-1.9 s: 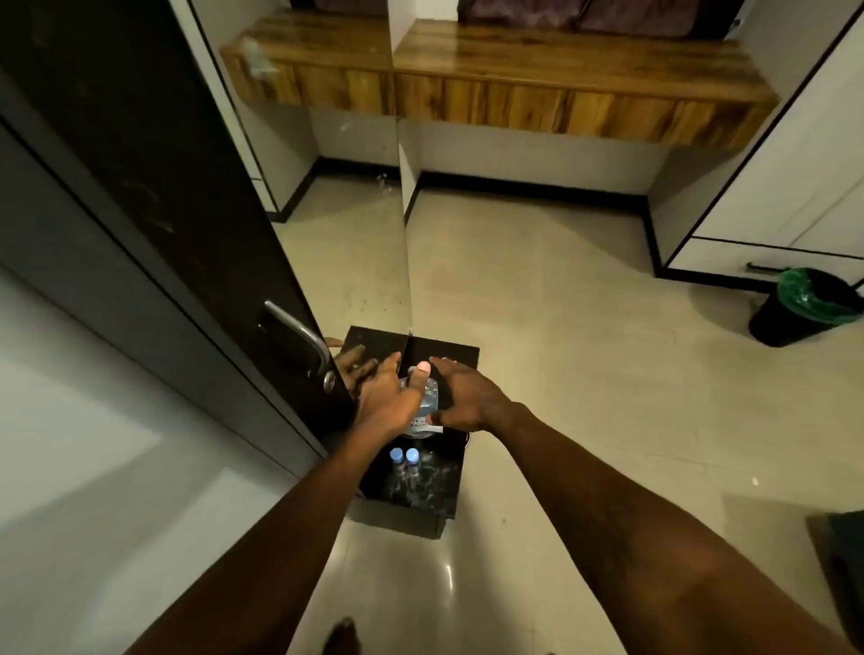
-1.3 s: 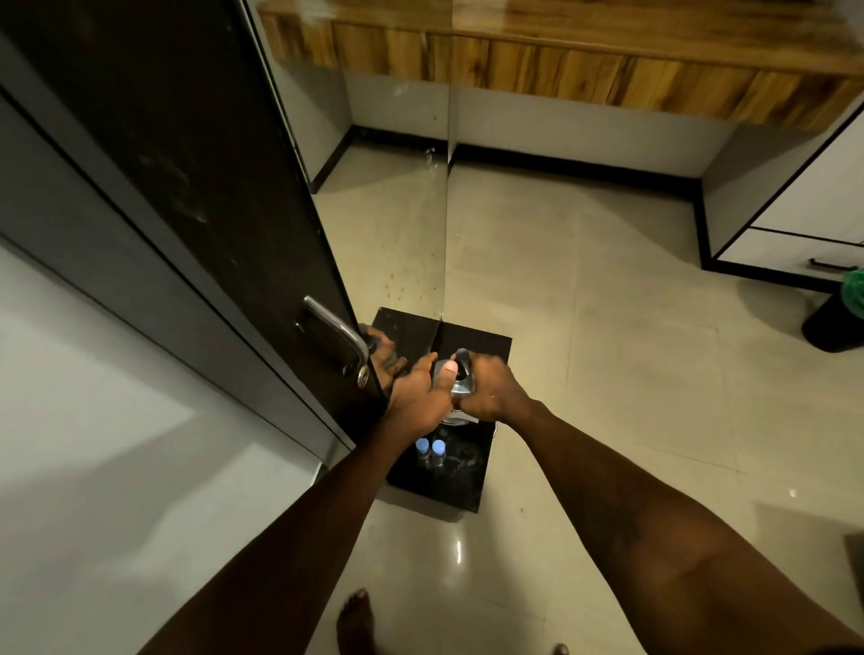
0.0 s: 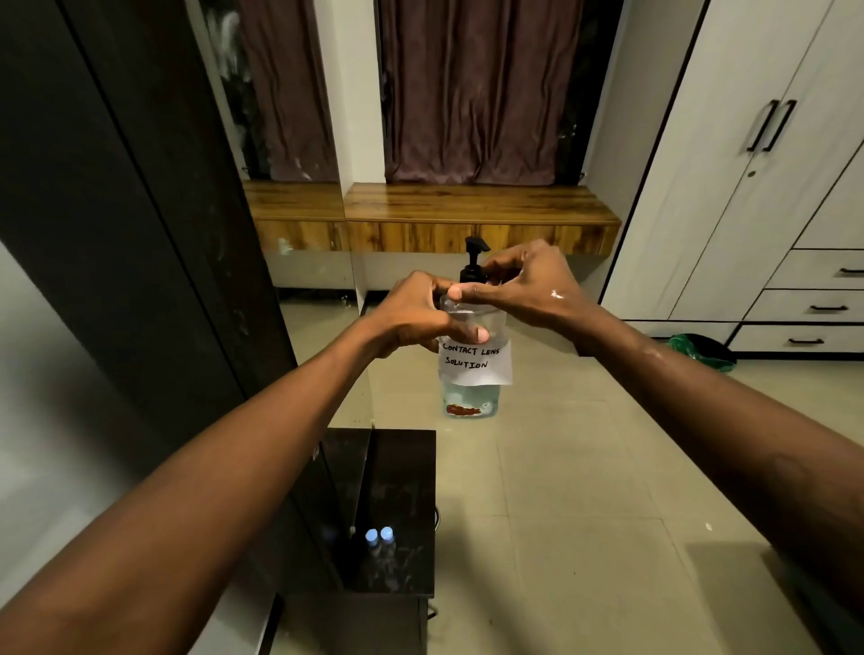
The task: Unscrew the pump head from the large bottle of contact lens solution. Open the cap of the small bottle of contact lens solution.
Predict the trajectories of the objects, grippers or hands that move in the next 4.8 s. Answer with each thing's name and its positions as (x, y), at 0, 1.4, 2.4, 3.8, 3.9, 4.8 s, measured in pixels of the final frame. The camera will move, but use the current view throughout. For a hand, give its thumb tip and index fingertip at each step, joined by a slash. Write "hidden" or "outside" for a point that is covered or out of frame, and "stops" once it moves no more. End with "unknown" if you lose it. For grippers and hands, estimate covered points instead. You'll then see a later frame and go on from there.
large clear labeled solution bottle: (473, 358) (440, 387) (422, 424) (393, 462) (392, 462) (387, 466)
black pump head with tube: (474, 263) (453, 314) (454, 347) (415, 497) (413, 498) (401, 518)
left hand: (480, 334)/(480, 305) (451, 380)/(445, 351) (436, 422)/(423, 383) (386, 467)/(385, 438) (383, 467)/(386, 436) (376, 556)/(360, 514)
right hand: (457, 289)/(470, 283) (450, 340)/(426, 290) (457, 354)/(436, 340) (408, 501)/(418, 501) (405, 501)/(417, 502) (392, 538)/(394, 529)

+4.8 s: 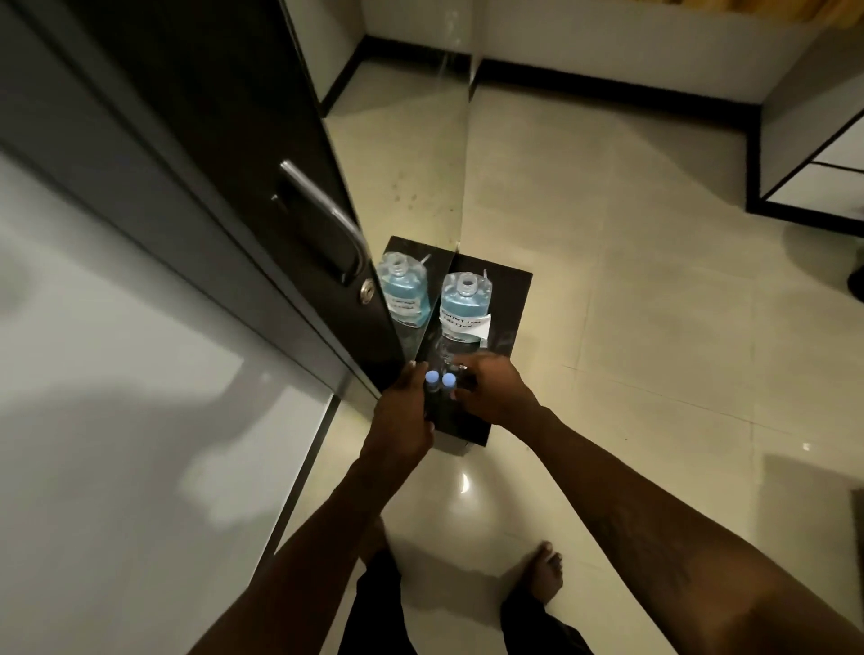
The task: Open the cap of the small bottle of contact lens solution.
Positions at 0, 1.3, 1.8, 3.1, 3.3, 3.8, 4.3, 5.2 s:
small clear bottle: (448, 392) (492, 368) (468, 401) (458, 412) stops
small clear bottle: (432, 389) (432, 389) (432, 389) (425, 392) (425, 379) (518, 290) (533, 265) (497, 257)
small blue cap: (448, 380) (521, 354) (490, 381) (480, 396) stops
small blue cap: (432, 377) (432, 377) (432, 377) (429, 376) (435, 362) (577, 262) (633, 239) (594, 229)
left hand: (431, 412)/(422, 362) (510, 385)/(505, 364) (471, 412)/(471, 414) (421, 410)/(417, 391) (428, 400)/(424, 385) (558, 312)/(524, 265) (569, 285)/(538, 234) (522, 283)/(491, 237)
right hand: (453, 393)/(458, 384) (517, 351)/(526, 358) (495, 394)/(484, 380) (423, 382)/(421, 375) (429, 372)/(425, 366) (532, 229)/(555, 259) (588, 251)/(556, 214) (522, 243)/(497, 184)

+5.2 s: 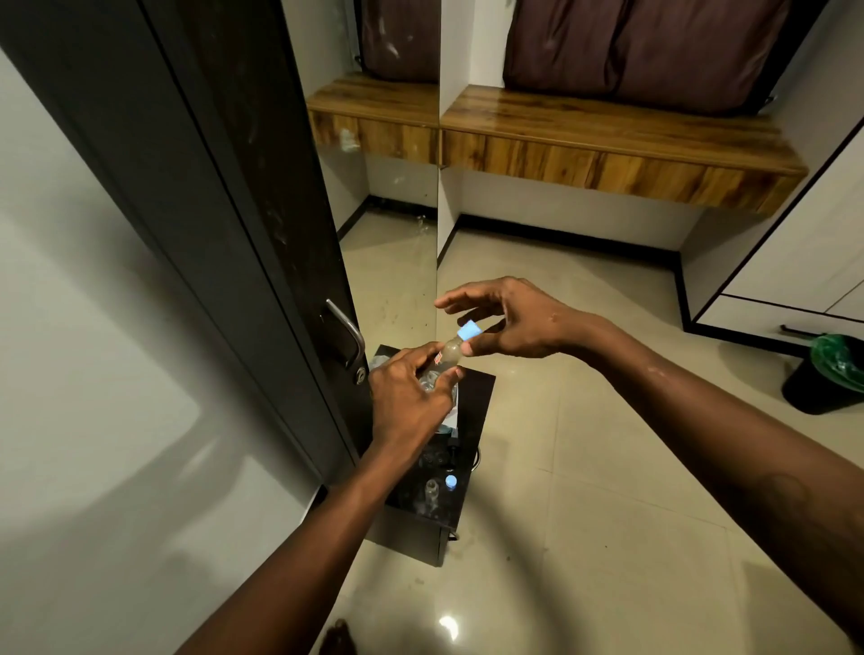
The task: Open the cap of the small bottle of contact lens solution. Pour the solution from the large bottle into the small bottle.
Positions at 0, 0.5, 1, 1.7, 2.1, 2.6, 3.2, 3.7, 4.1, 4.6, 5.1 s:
small clear bottle: (450, 354) (425, 371) (394, 481) (391, 534) outside outside outside (400, 547) (397, 491) (402, 473) (404, 472)
small blue cap: (468, 331) (435, 540) (435, 540) (435, 540) (435, 540) hidden hidden (442, 542) (423, 459) stops
left hand: (461, 368)/(441, 340) (438, 376)/(418, 356) (407, 484)/(394, 465) (407, 536)/(392, 517) outside/(324, 649) outside outside (415, 550)/(395, 529) (404, 491)/(394, 482) (409, 470)/(407, 474) (407, 452)/(393, 425)
right hand: (456, 342)/(443, 309) (437, 346)/(438, 350) (518, 533)/(510, 529) (477, 546)/(469, 545) (417, 636)/(411, 641) outside outside (444, 533)/(441, 529) (428, 463)/(423, 457) (421, 463)/(419, 466) (460, 425)/(466, 405)

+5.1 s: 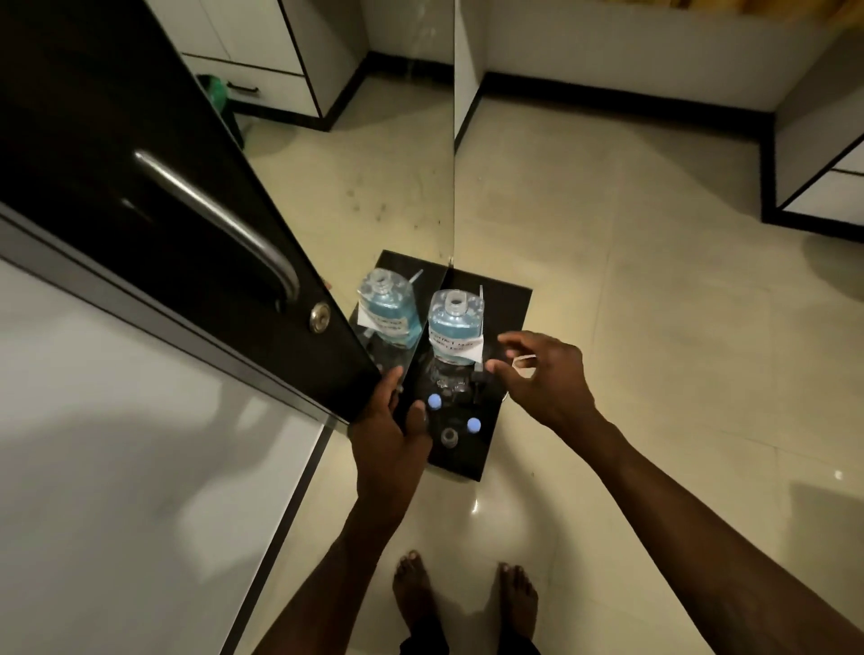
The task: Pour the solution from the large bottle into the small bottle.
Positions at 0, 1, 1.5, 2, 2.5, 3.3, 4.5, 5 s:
large clear labeled solution bottle: (456, 327) (472, 294) (553, 262) (570, 337) (600, 370) (638, 375) (840, 174) outside
small clear bottle: (450, 438) (450, 438) (450, 438) (450, 438) (450, 438) (473, 427) (623, 247) (630, 253)
left hand: (417, 404)/(397, 368) (455, 279)/(439, 231) (527, 257)/(502, 194) (448, 373)/(442, 353) (467, 459)/(455, 430) (491, 422)/(476, 416) (710, 272)/(655, 163) (720, 276)/(664, 169)
right hand: (490, 367)/(498, 337) (457, 309)/(483, 248) (572, 218)/(576, 163) (555, 333)/(580, 270) (586, 369)/(604, 316) (625, 368)/(659, 302) (836, 248)/outside (861, 250)/outside

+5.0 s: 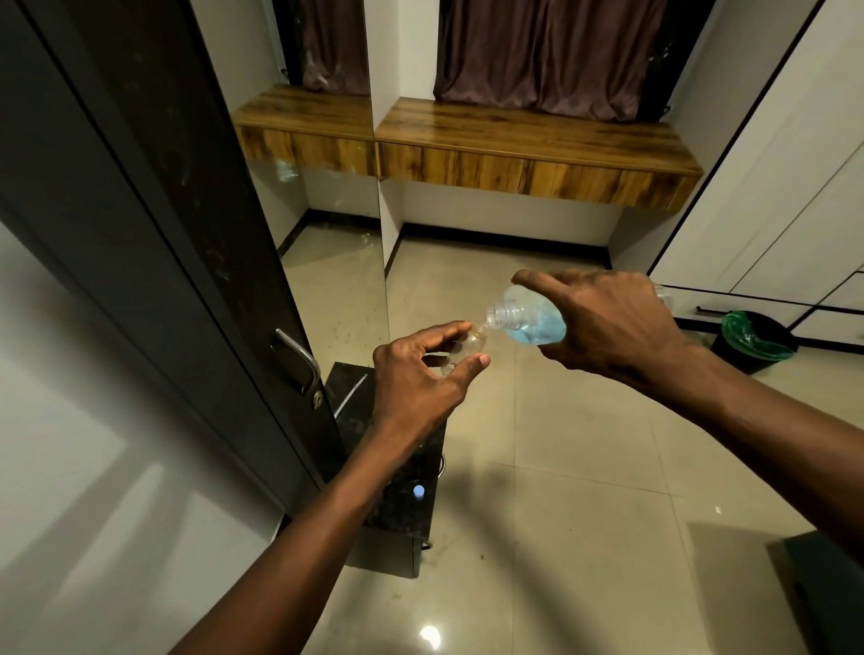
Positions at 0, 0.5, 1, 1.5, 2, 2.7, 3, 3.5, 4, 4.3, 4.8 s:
large clear labeled solution bottle: (553, 315) (560, 317) (560, 318) (559, 318) (559, 320) (560, 326) (552, 334) (505, 377) (494, 408) (495, 420) (488, 431)
small clear bottle: (464, 350) (470, 355) (470, 355) (470, 357) (469, 359) (470, 364) (471, 368) (443, 396) (406, 486) (406, 503) (406, 500)
left hand: (485, 355)/(463, 320) (490, 360)/(471, 326) (491, 362)/(472, 328) (491, 363)/(473, 330) (490, 366)/(473, 334) (492, 370)/(474, 337) (492, 377)/(473, 342) (455, 410)/(439, 379) (411, 492)/(404, 489) (413, 507)/(409, 500) (407, 515)/(395, 499)
right hand: (539, 342)/(518, 268) (547, 343)/(521, 272) (547, 341)/(521, 270) (550, 346)/(523, 274) (547, 347)/(522, 275) (550, 353)/(522, 285) (543, 364)/(523, 292) (470, 392)/(497, 326) (466, 418)/(493, 369) (469, 433)/(494, 385) (464, 446)/(486, 397)

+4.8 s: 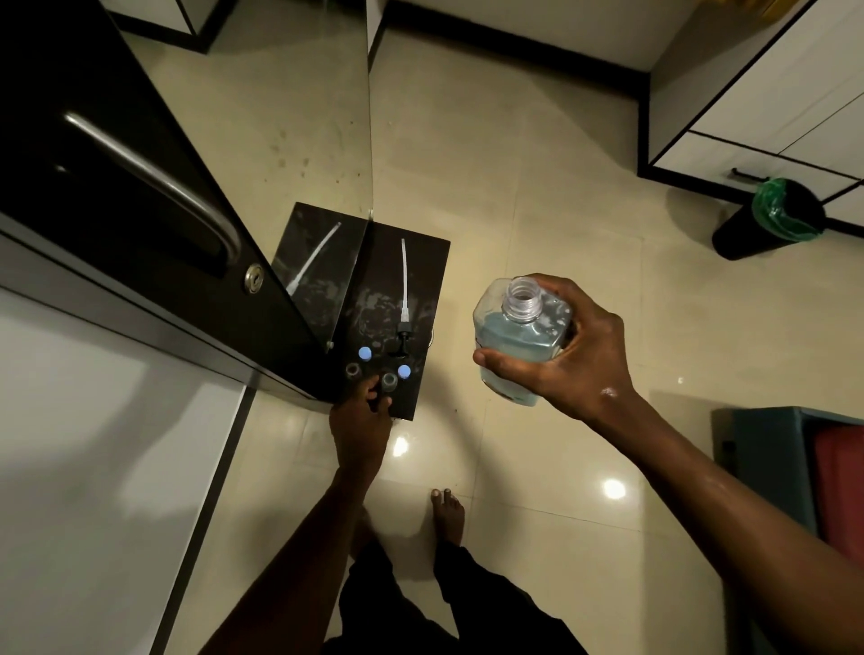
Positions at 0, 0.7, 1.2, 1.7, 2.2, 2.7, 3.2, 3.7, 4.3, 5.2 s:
large clear labeled solution bottle: (522, 336) (514, 335) (535, 314) (653, 244) (700, 198) (712, 183) (708, 181) (713, 183) (719, 186) (719, 197)
small clear bottle: (352, 373) (352, 371) (345, 352) (503, 238) (565, 216) (554, 220) (541, 231) (544, 234) (543, 242) (545, 257)
left hand: (391, 402)/(377, 383) (363, 381)/(349, 362) (363, 348)/(345, 337) (534, 236)/(505, 201) (622, 242)/(579, 163) (615, 238)/(564, 154) (602, 250)/(556, 167) (599, 252)/(559, 177) (602, 258)/(561, 187) (602, 274)/(561, 203)
right hand: (485, 354)/(524, 284) (478, 355)/(516, 282) (491, 341)/(536, 252) (606, 294)/(659, 161) (665, 249)/(718, 84) (682, 227)/(710, 60) (675, 234)/(694, 70) (675, 235)/(689, 69) (678, 236)/(692, 77) (687, 250)/(691, 97)

